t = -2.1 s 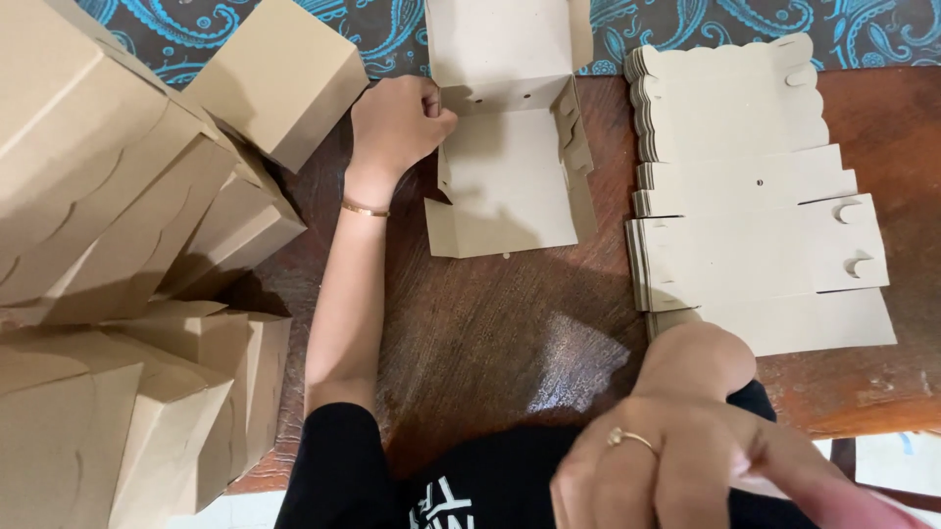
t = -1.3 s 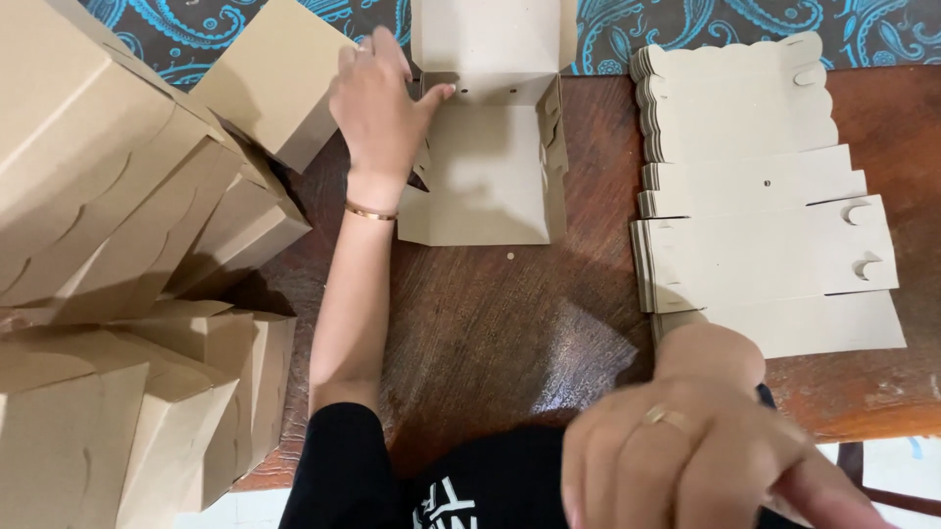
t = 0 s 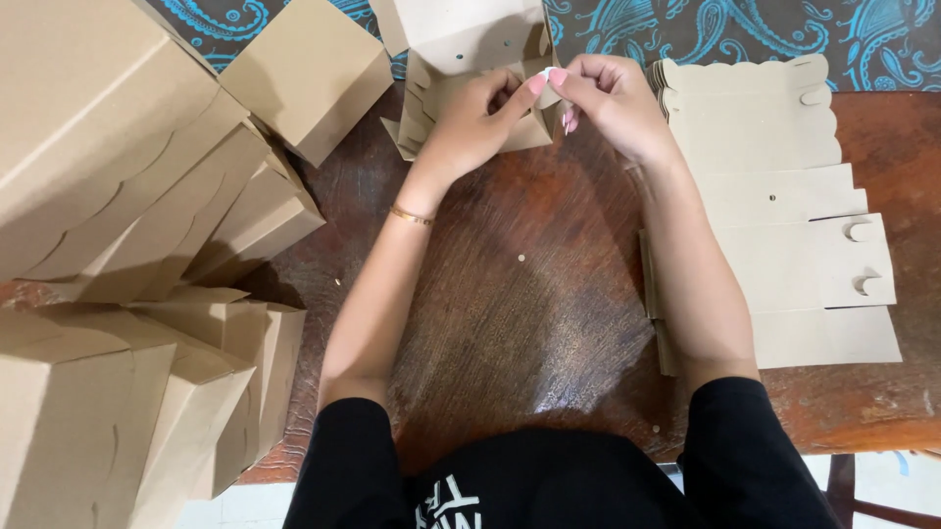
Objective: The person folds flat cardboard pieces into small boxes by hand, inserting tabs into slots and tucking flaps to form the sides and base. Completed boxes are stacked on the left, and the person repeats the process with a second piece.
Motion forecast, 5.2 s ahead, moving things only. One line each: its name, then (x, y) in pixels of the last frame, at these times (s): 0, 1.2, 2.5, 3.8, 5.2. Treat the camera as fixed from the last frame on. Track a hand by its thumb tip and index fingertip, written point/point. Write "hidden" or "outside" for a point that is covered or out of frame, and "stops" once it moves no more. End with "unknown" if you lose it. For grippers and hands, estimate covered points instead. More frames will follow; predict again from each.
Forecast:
small brown cardboard box: (470, 76) (468, 74) (510, 83) (513, 90) (573, 60)
left hand: (543, 83)/(518, 115) (531, 102)/(533, 106) (472, 73)/(439, 93) (462, 116)/(457, 148) (528, 85)/(524, 101)
right hand: (547, 73)/(564, 108) (548, 68)/(562, 95) (584, 101)/(599, 98) (511, 192)/(526, 191) (542, 89)/(559, 111)

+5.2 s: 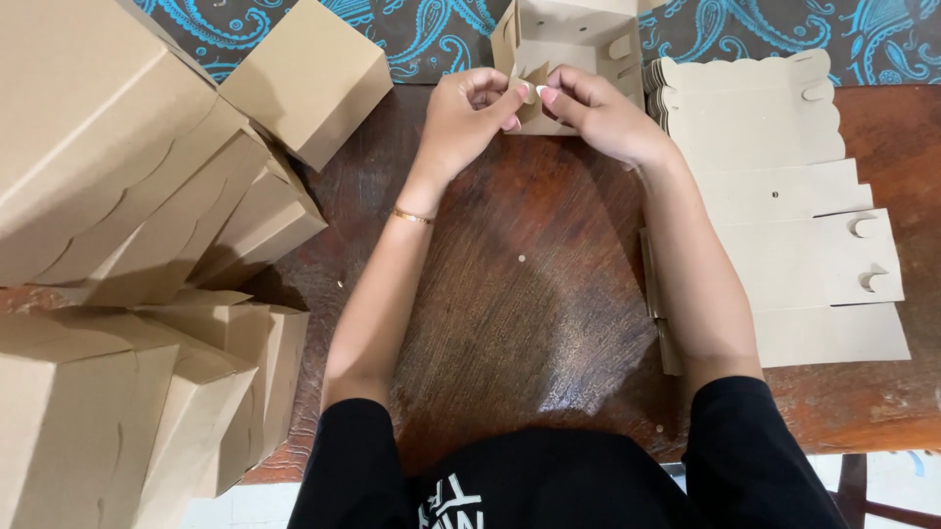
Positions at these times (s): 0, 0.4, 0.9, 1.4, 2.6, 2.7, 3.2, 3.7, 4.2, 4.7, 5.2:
small brown cardboard box: (570, 62) (574, 59) (580, 61) (593, 85) (547, 110) (541, 112) (530, 108) (525, 118) (530, 120) (538, 109) (530, 66)
left hand: (526, 87)/(523, 104) (534, 87)/(525, 106) (529, 109)/(506, 113) (538, 122)/(503, 113) (467, 58)/(456, 66) (474, 58)/(472, 65) (456, 73)/(462, 80) (450, 116)/(463, 71) (473, 183)/(451, 57) (484, 120)/(469, 43) (442, 51)/(443, 33)
right hand: (541, 90)/(558, 112) (543, 87)/(558, 106) (537, 102)/(551, 109) (535, 128)/(536, 113) (632, 21)/(622, 53) (615, 29)/(622, 70) (600, 81)/(587, 58) (616, 115)/(577, 70) (598, 169)/(578, 51) (618, 124)/(579, 77) (609, 58)/(580, 15)

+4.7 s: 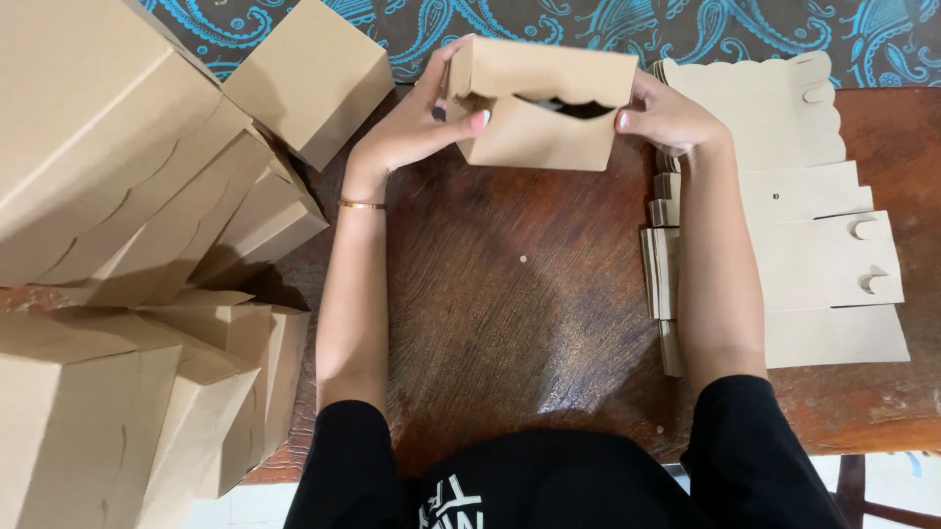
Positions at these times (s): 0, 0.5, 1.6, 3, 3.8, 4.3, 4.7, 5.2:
small brown cardboard box: (540, 106) (532, 62) (529, 65) (510, 64) (562, 75) (571, 71) (577, 62) (568, 59)
left hand: (486, 116)/(471, 39) (444, 47)/(444, 29) (450, 45)/(452, 3) (427, 28)/(448, 34) (534, 71)/outside (509, 61)/outside (473, 39)/outside (470, 27)/outside
right hand: (620, 121)/(580, 74) (611, 54)/(582, 11) (596, 63)/(578, 8) (574, 100)/outside (677, 18)/outside (689, 34)/outside (697, 6)/outside (686, 5)/outside

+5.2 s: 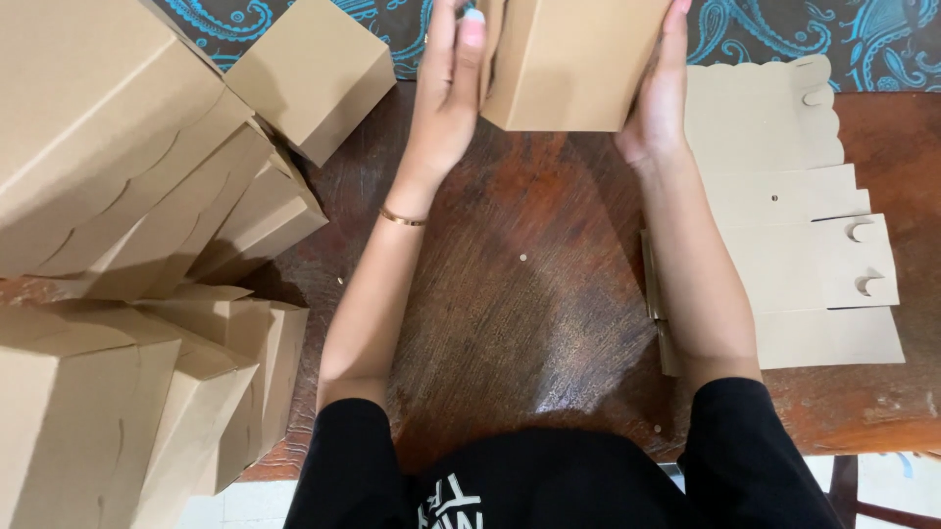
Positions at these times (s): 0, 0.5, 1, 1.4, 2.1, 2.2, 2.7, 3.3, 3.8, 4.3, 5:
small brown cardboard box: (570, 59) (573, 59) (540, 52) (619, 51) (613, 48) (612, 45) (582, 37) (513, 53) (518, 46) outside (298, 39)
left hand: (473, 25)/outside (540, 59)/outside (469, 24)/outside (544, 59)/outside (496, 32)/outside (494, 26)/outside (530, 65)/outside (475, 56)/(442, 8) (449, 41)/(450, 26) (530, 133)/(521, 92) (535, 133)/(529, 85)
right hand: (689, 7)/outside (700, 17)/outside (665, 61)/outside outside outside outside (632, 37)/outside (541, 75)/(576, 31) (578, 43)/(567, 23) (474, 57)/outside (357, 2)/outside

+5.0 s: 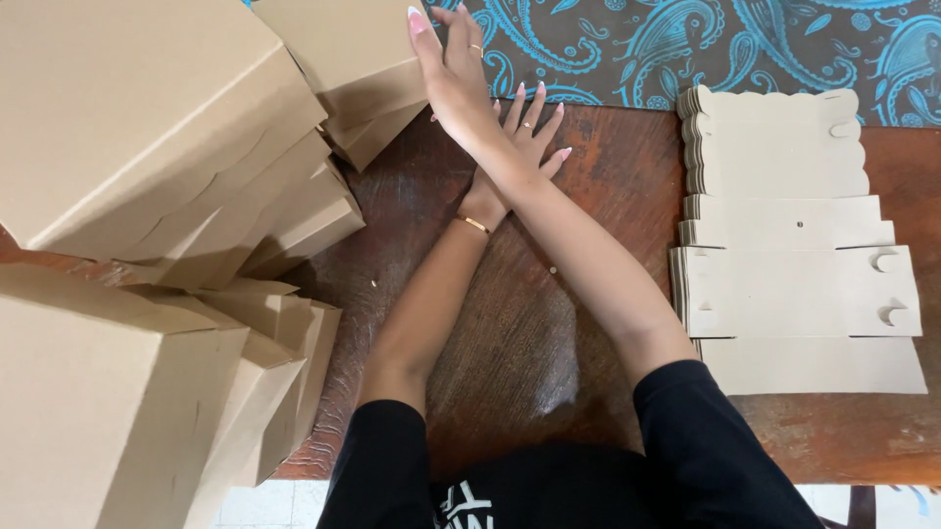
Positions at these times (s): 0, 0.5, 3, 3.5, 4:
flat scalloped cardboard box blank: (800, 237) (800, 237) hidden hidden (742, 275)
left hand: (566, 152)/(563, 106) (566, 148)/(560, 108) (703, 308)/(729, 250) (684, 301)/(701, 263) (561, 206)/(640, 226)
right hand: (420, 21)/(425, 12) outside unknown

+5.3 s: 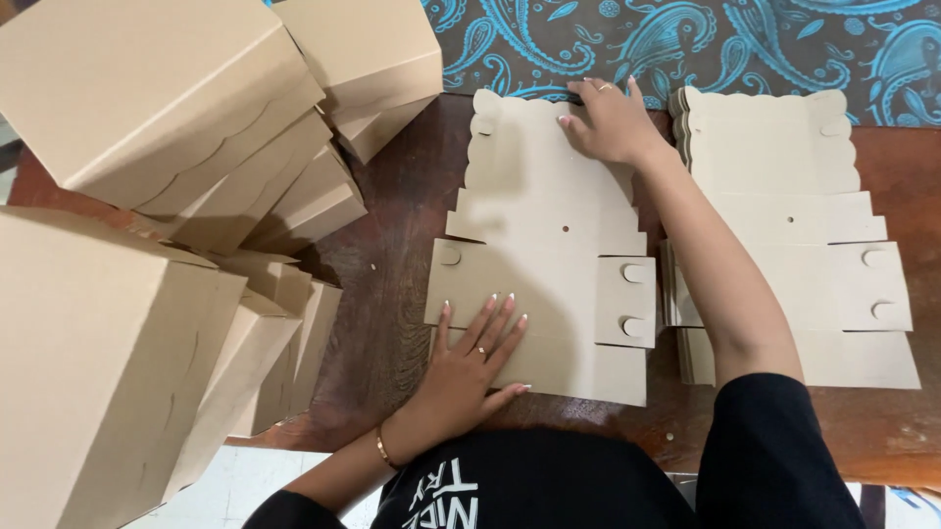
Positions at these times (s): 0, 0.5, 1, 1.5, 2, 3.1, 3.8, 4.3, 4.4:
flat scalloped cardboard box blank: (547, 247) (548, 248) (547, 248) (547, 248) (547, 248) (547, 261) (541, 276) stops
right hand: (562, 118)/(570, 89) (562, 107)/(579, 123) (547, 128)/(568, 144) (554, 124)/(571, 154) (566, 90)/(575, 155) (587, 185)/(578, 178) (503, 290)/(522, 236) (532, 281)/(523, 243) (535, 275)/(520, 236)

